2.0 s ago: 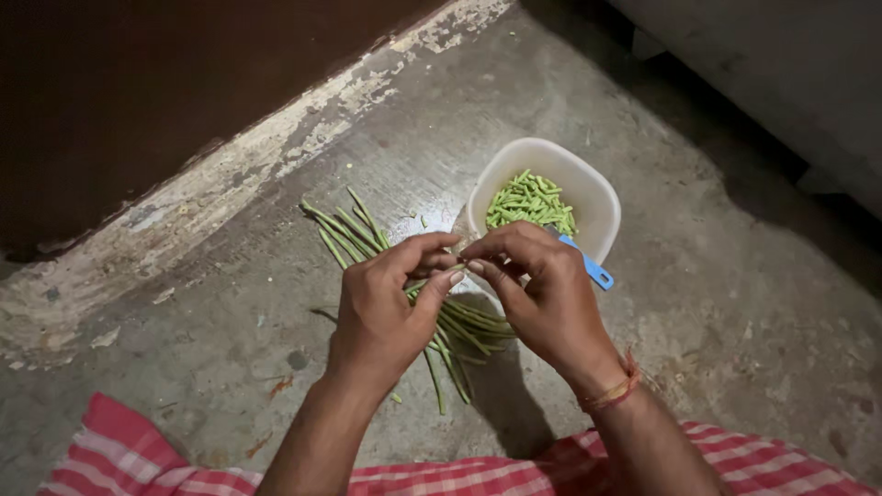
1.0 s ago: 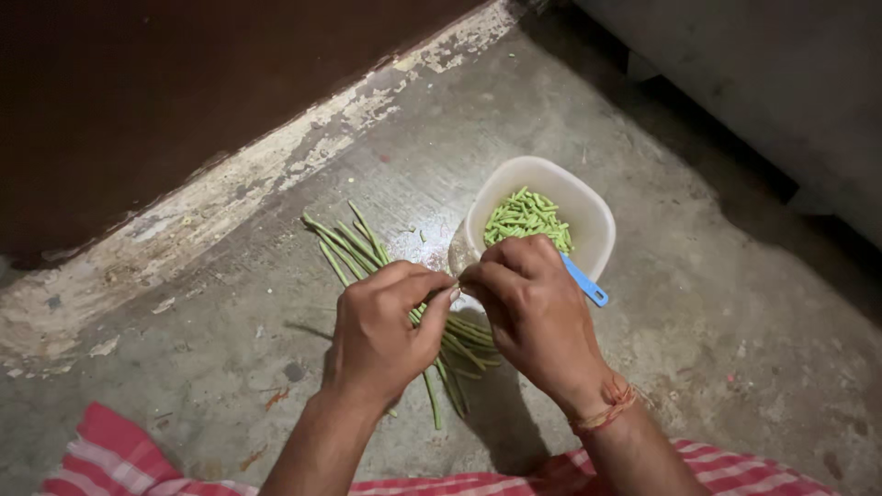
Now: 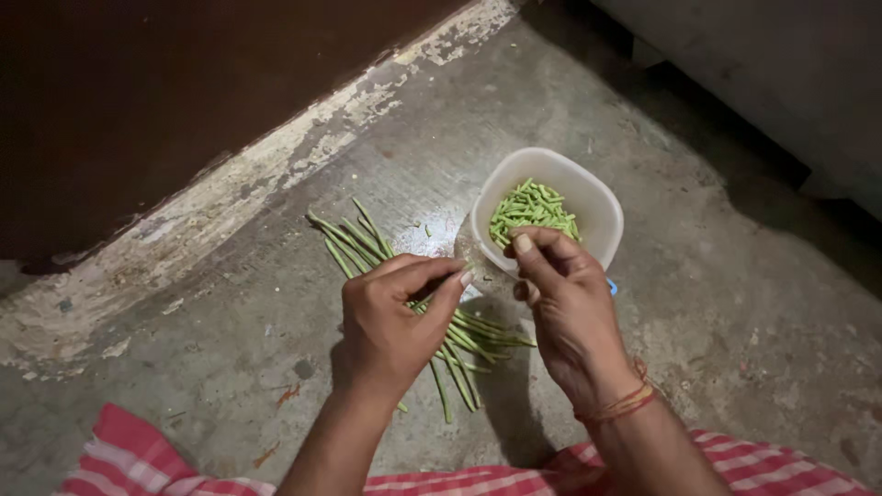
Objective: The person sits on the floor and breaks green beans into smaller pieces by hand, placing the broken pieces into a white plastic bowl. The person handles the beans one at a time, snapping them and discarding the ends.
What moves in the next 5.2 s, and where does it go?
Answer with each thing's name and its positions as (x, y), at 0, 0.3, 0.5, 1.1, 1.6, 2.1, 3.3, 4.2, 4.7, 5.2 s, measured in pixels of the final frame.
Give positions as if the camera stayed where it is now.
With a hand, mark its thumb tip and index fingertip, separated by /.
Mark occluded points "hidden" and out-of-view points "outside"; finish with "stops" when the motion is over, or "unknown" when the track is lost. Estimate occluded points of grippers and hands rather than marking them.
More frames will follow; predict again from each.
left hand: (458, 278)/(460, 259) (460, 276)/(457, 259) (455, 274)/(455, 256) (454, 280)/(451, 260) (455, 286)/(454, 275) (467, 283)/(465, 266) (454, 279)/(451, 269) (470, 284)/(469, 267) (457, 276)/(455, 257) (454, 283)/(452, 259)
right hand: (524, 242)/(513, 236) (555, 227)/(553, 213) (570, 230)/(569, 204) (476, 278)/(474, 269) (478, 285)/(472, 274) (502, 253)/(493, 248) (488, 267)/(483, 258) (505, 257)/(497, 253) (558, 228)/(558, 197) (477, 276)/(476, 268)

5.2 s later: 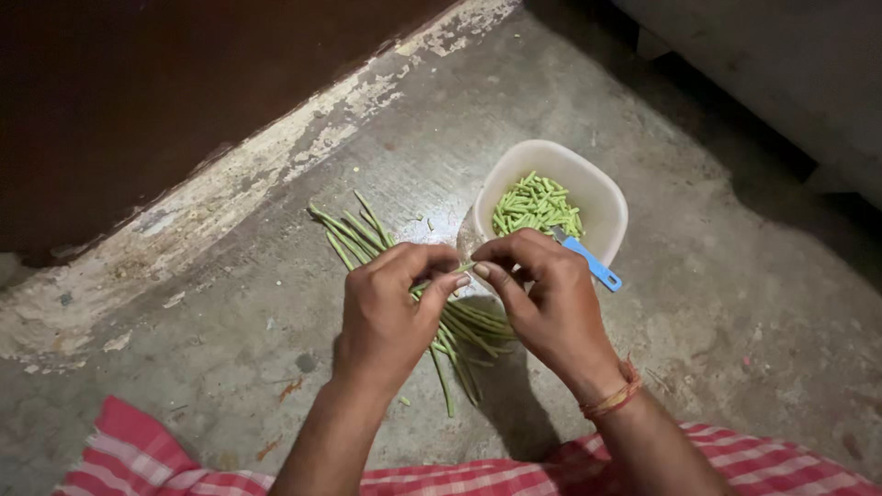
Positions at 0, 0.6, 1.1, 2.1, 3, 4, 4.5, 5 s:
left hand: (456, 275)/(455, 251) (457, 280)/(459, 264) (469, 278)/(470, 258) (454, 275)/(456, 260) (468, 271)/(471, 255) (460, 274)/(449, 235) (457, 275)/(459, 262) (463, 272)/(463, 255)
right hand: (480, 268)/(479, 260) (484, 276)/(478, 261) (521, 238)/(509, 229) (493, 253)/(490, 247) (494, 257)/(484, 252) (478, 270)/(472, 259) (483, 272)/(480, 259) (492, 266)/(481, 259)

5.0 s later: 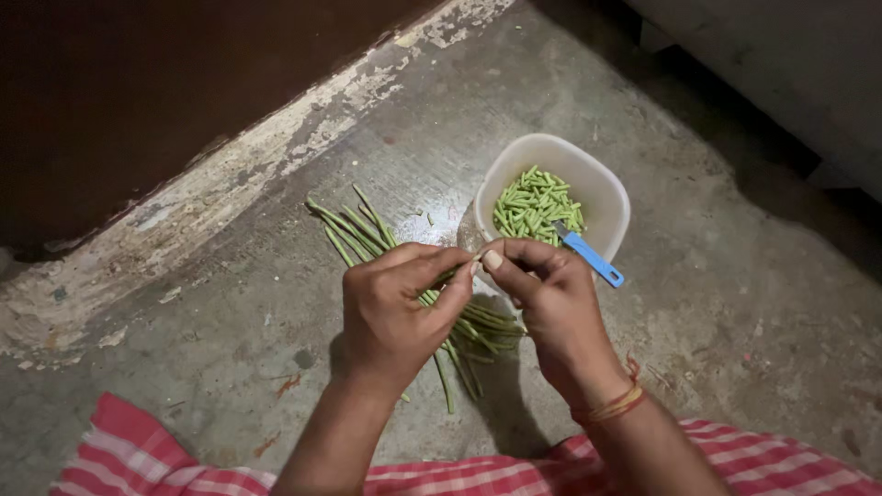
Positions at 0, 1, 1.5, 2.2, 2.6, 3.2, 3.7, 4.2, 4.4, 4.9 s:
long green bean: (474, 259) (464, 257) (470, 256) (475, 267) (476, 270) (467, 263) (458, 274) (443, 260) (443, 253) (455, 258)
left hand: (464, 268)/(464, 251) (458, 261)/(454, 247) (454, 261)/(456, 247) (460, 275)/(463, 259) (465, 274)/(466, 257) (451, 272)/(460, 254) (444, 256)/(450, 245) (418, 235)/(420, 215) (415, 233)/(419, 219) (431, 260)/(430, 236)
right hand: (493, 262)/(482, 255) (490, 252)/(485, 241) (482, 264)/(477, 253) (489, 270)/(481, 268) (496, 271)/(482, 273) (477, 266)/(471, 266) (476, 272)/(471, 274) (473, 270)/(479, 271) (469, 268)/(460, 252) (481, 263)/(480, 245)

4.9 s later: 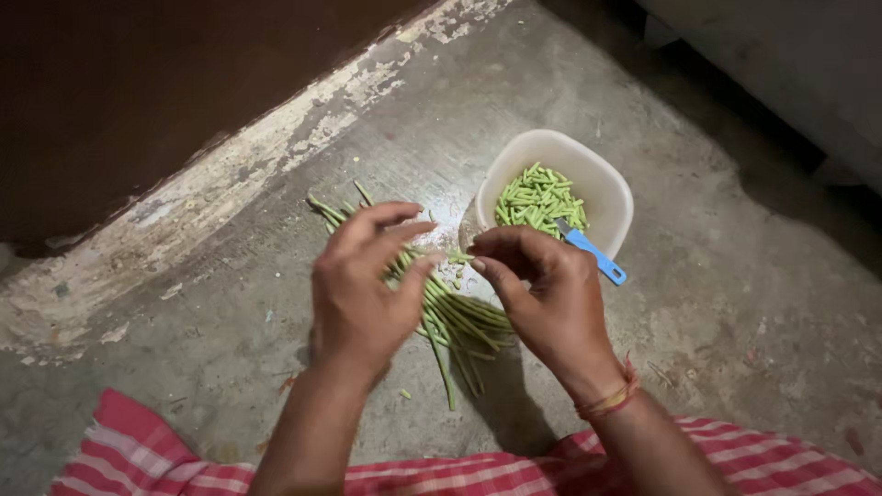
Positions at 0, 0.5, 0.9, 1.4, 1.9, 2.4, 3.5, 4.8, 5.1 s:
long green bean: (455, 256) (461, 264) (464, 270) (474, 268) (461, 272) (470, 271) (453, 256) (464, 272) (465, 274)
left hand: (430, 258)/(429, 233) (445, 277)/(448, 261) (451, 279)/(450, 271) (461, 278)/(463, 270) (447, 283)/(446, 270) (462, 279)/(461, 266) (443, 250)/(444, 238) (457, 281)/(455, 273) (457, 281)/(456, 273)
right hand: (480, 261)/(480, 243) (478, 274)/(471, 252) (477, 282)/(486, 261) (493, 269)/(524, 256) (475, 279)/(510, 281) (486, 267)/(523, 266) (482, 263)/(511, 257) (486, 290)/(475, 265) (478, 289)/(478, 270)

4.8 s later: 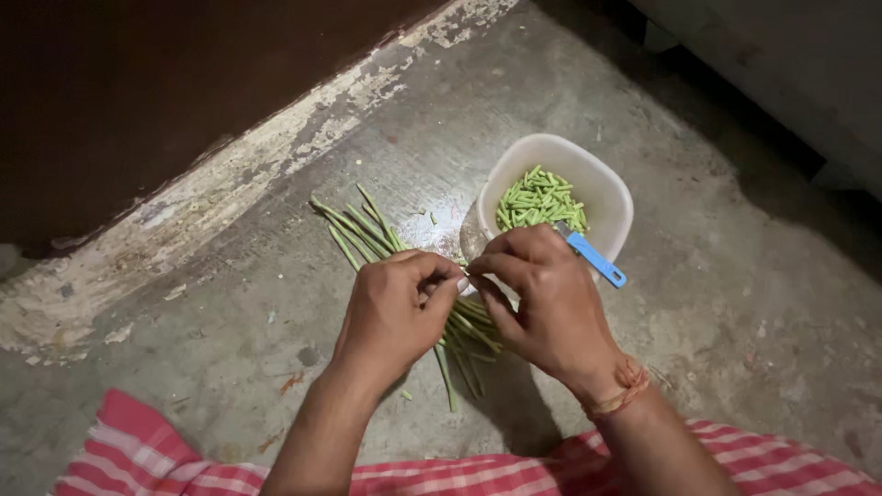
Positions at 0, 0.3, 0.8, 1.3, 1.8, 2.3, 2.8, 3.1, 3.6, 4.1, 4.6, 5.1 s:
long green bean: (464, 271) (465, 273) (471, 255) (458, 251) (467, 251) (460, 258) (473, 263) (467, 258) (448, 257) (462, 266) (465, 258) (465, 257)
left hand: (458, 281)/(456, 273) (457, 281)/(457, 273) (463, 263)/(464, 249) (459, 258)/(461, 250) (456, 252)/(459, 246) (465, 265)/(460, 247) (457, 267)/(465, 250) (453, 257)/(459, 245) (443, 250)/(440, 223) (455, 271)/(451, 259) (459, 262)/(455, 250) (448, 260)/(451, 247)
right hand: (487, 290)/(475, 265) (478, 288)/(478, 269) (490, 249)/(479, 247) (566, 210)/(565, 192) (480, 257)/(474, 251) (481, 258)/(475, 257) (481, 261)/(477, 269) (480, 259)/(475, 267) (467, 273)/(466, 232) (482, 278)/(470, 263) (478, 261)/(469, 264) (482, 257)/(473, 257)

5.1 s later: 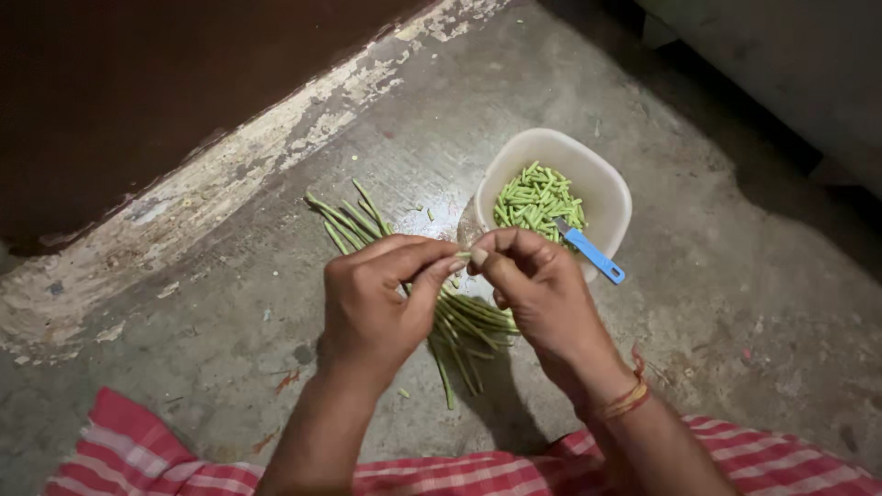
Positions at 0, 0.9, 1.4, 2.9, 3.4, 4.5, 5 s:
long green bean: (464, 255) (470, 258) (465, 253) (452, 240) (466, 249) hidden hidden
left hand: (447, 258)/(450, 244) (463, 264)/(466, 246) (443, 261)/(455, 245) (438, 251)/(449, 221) (453, 255)/(452, 203) (421, 292)/(411, 270) (407, 290)/(403, 274)
right hand: (481, 255)/(472, 255) (548, 215)/(543, 203) (490, 257)/(477, 238) (569, 212)/(575, 182) (478, 255)/(473, 239) (523, 226)/(526, 202) (508, 237)/(507, 217)

